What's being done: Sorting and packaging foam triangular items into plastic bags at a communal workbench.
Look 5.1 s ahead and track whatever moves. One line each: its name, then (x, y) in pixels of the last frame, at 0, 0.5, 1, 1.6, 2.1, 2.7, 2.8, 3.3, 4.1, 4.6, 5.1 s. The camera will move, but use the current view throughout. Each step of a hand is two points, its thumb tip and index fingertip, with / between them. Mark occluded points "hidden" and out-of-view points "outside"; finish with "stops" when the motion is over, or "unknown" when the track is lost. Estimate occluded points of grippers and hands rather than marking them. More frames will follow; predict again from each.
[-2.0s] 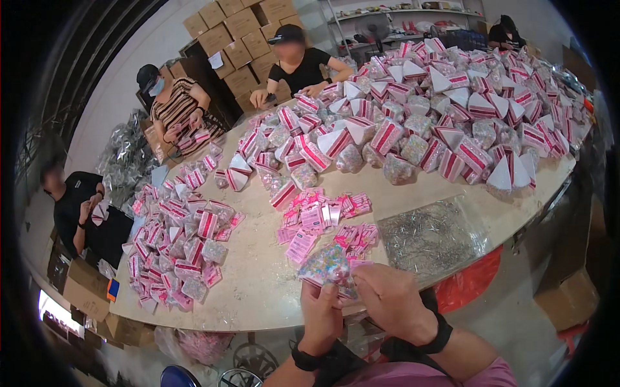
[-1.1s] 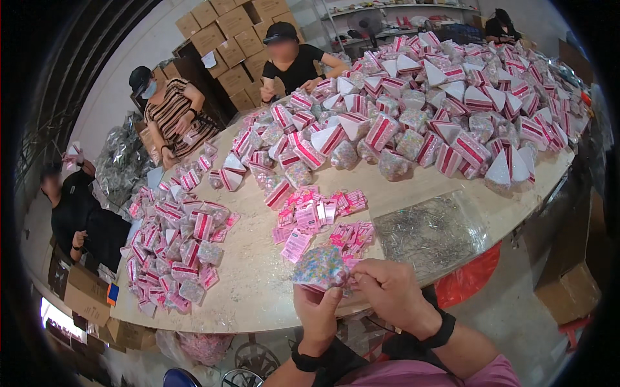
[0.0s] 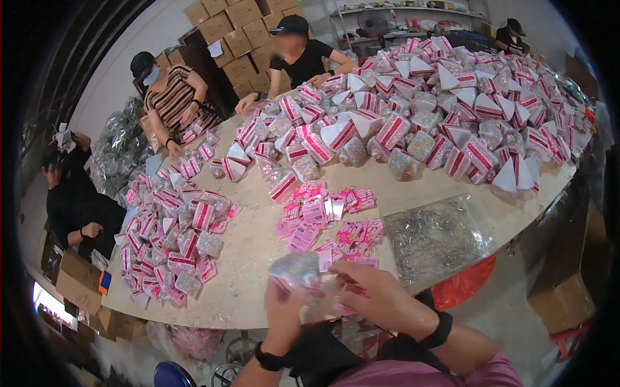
pink paper tag: (303, 239) (303, 239) (305, 232) (295, 222) (292, 215) (323, 232) (331, 237) (335, 240) (347, 280) (352, 308) (356, 332)
left hand: (297, 285)/(288, 264) (246, 241)/(237, 225) (305, 243)/(296, 227) (290, 219)/(291, 226) (285, 209)/(287, 214) (312, 231)/(322, 230) (318, 233)/(328, 232) (323, 238)/(333, 236) (336, 263)/(331, 265) (335, 314)/(351, 282) (329, 318)/(330, 305)
right hand: (345, 291)/(337, 267) (444, 246)/(442, 233) (444, 238)/(441, 233) (446, 227)/(446, 224) (438, 228)/(438, 228) (372, 246)/(371, 245) (371, 244)/(371, 243) (369, 240)/(364, 237) (352, 248)/(346, 251) (335, 301)/(334, 309) (333, 315)/(334, 321)

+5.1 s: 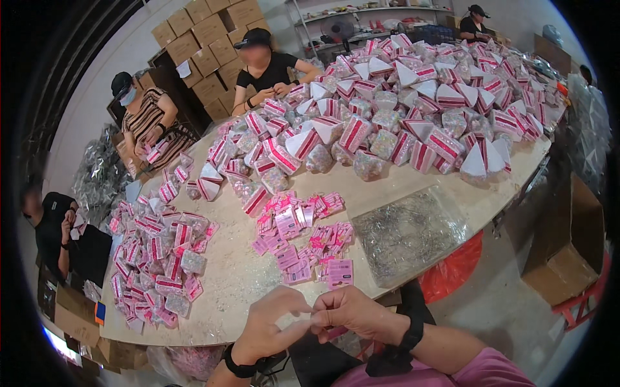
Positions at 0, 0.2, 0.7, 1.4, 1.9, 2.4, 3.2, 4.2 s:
foam cake slice with sprinkles: (384, 144) (384, 144) (384, 144) (384, 144) (384, 144) (315, 205) (280, 270) (283, 272)
left hand: (308, 321)/(308, 309) (307, 320)/(308, 316) (310, 308)/(309, 309) (349, 203)/(342, 189) (367, 171)/(355, 154) (313, 228)/(300, 211) (304, 281)/(282, 260) (311, 284)/(283, 261)
right hand: (312, 318)/(315, 324) (312, 319)/(310, 314) (322, 321)/(321, 313) (396, 305)/(399, 292) (441, 282)/(440, 271) (408, 284)/(403, 272) (325, 287)/(320, 279) (324, 289)/(320, 281)

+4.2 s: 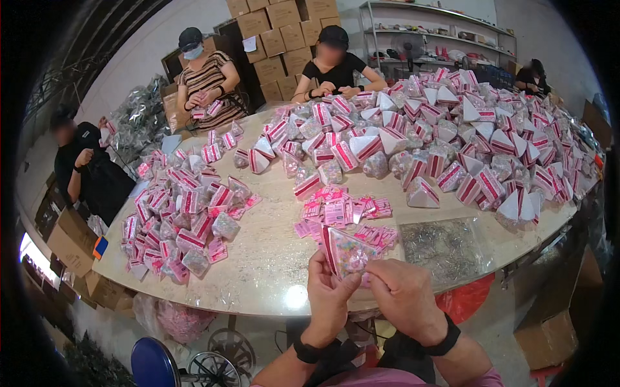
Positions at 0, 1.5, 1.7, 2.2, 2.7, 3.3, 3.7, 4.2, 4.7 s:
foam cake slice with sprinkles: (346, 253) (349, 252) (355, 251) (360, 250) (356, 252) (360, 255) (361, 257) stops
left hand: (359, 273)/(333, 245) (364, 272)/(336, 250) (367, 270)/(342, 251) (369, 269)/(348, 252) (365, 273)/(340, 252) (365, 272)/(348, 253) (362, 276)/(346, 253) (367, 278)/(336, 251) (354, 279)/(333, 255)
right hand: (373, 279)/(371, 270) (384, 277)/(386, 275) (387, 277)/(389, 275) (387, 276)/(388, 272) (382, 279)/(386, 276) (381, 284)/(386, 280) stops

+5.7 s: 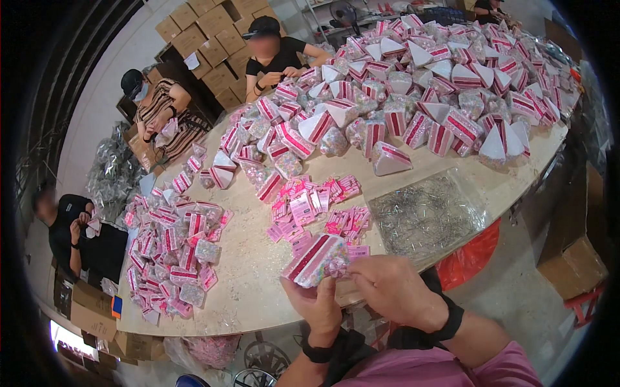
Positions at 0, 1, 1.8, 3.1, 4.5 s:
foam cake slice with sprinkles: (318, 261) (329, 260) (332, 259) (336, 266) hidden
left hand: (324, 275)/(298, 258) (350, 276)/(309, 240) (342, 276)/(319, 251) (347, 282)/(326, 256) (358, 270)/(356, 242)
right hand: (359, 277)/(355, 274) (362, 275)/(366, 274) (358, 272)/(362, 270) (355, 272)/(354, 260) (432, 213)/(431, 212)

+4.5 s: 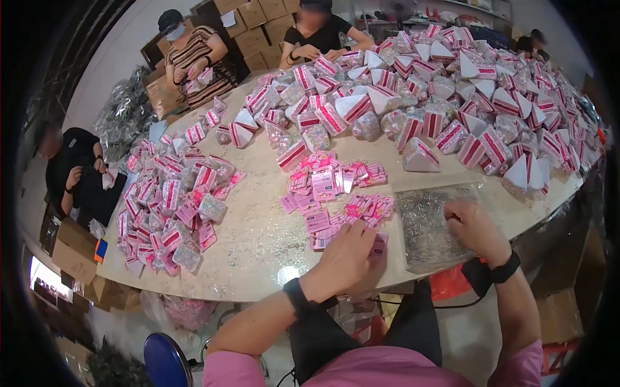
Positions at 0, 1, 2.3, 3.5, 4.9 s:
pink paper tag: (378, 245) (355, 218) (365, 242) (384, 263) (383, 313)
left hand: (369, 260)/(374, 230) (342, 209)/(343, 210) (354, 224)/(366, 226) (356, 249)/(338, 225) (349, 297)/(341, 295)
right hand: (453, 220)/(452, 219) (454, 211)/(452, 208) (373, 221)/(372, 220) (377, 225)/(375, 226) (355, 298)/(354, 297)

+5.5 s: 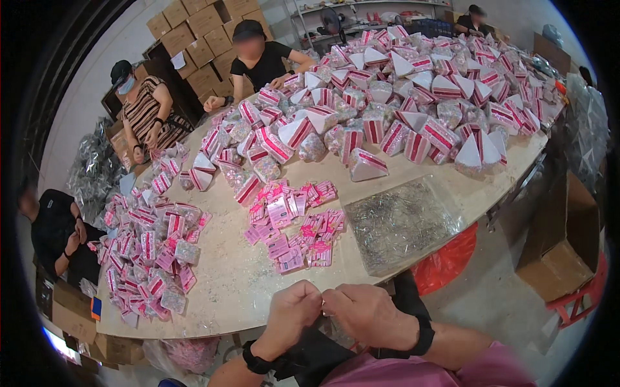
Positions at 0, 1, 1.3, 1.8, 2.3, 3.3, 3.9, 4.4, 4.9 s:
foam cake slice with sprinkles: (335, 138) (345, 134) (306, 152) (231, 252) (234, 262) (263, 274) stops
left hand: (316, 292)/(318, 303) (355, 173)/(355, 150) (302, 172)/(291, 150) (237, 276)/(224, 251) (245, 275)/(225, 259) (266, 291)/(258, 269) (286, 289)/(257, 270) (290, 289)/(257, 271) (294, 290)/(256, 272)
right hand: (331, 310)/(331, 302) (399, 281)/(396, 272) (396, 285)/(395, 277) (369, 301)/(367, 294) (357, 308)/(357, 300) (310, 303)/(303, 291) (305, 290)/(296, 283) stops

